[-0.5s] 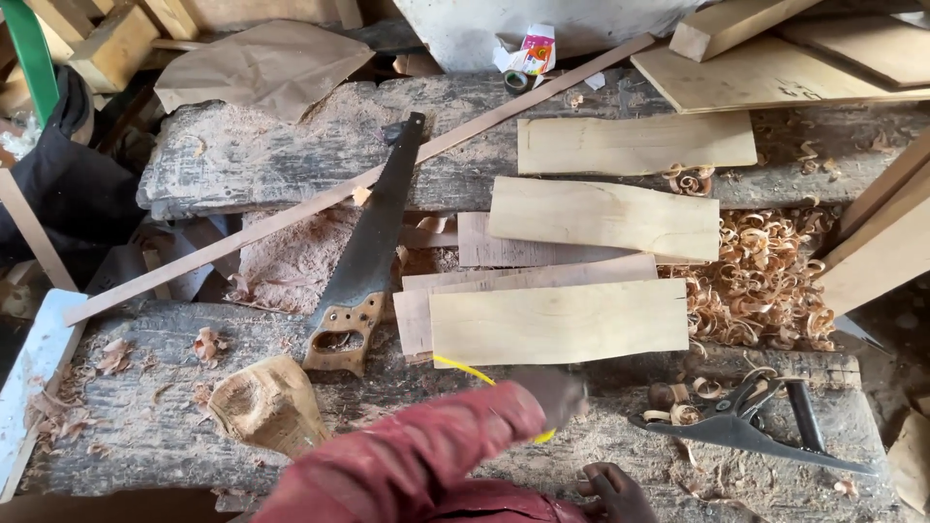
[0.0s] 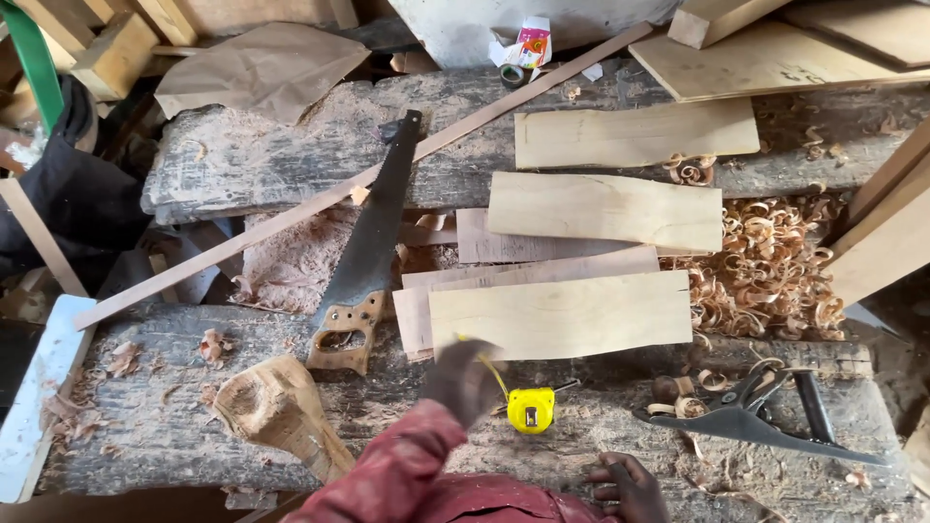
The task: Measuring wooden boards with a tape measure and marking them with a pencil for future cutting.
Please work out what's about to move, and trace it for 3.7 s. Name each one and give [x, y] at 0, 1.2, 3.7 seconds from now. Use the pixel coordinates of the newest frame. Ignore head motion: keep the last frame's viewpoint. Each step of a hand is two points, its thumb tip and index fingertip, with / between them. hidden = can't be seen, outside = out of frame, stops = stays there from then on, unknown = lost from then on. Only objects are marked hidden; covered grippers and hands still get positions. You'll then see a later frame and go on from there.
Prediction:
yellow tape measure: [530, 410] [521, 415] [584, 331]
hand saw with wooden handle: [369, 250] [329, 265] [535, 385]
left hand: [503, 369]/[501, 353] [338, 356]/[352, 388] outside
right hand: [607, 455]/[596, 459] [511, 436]/[511, 380] unknown

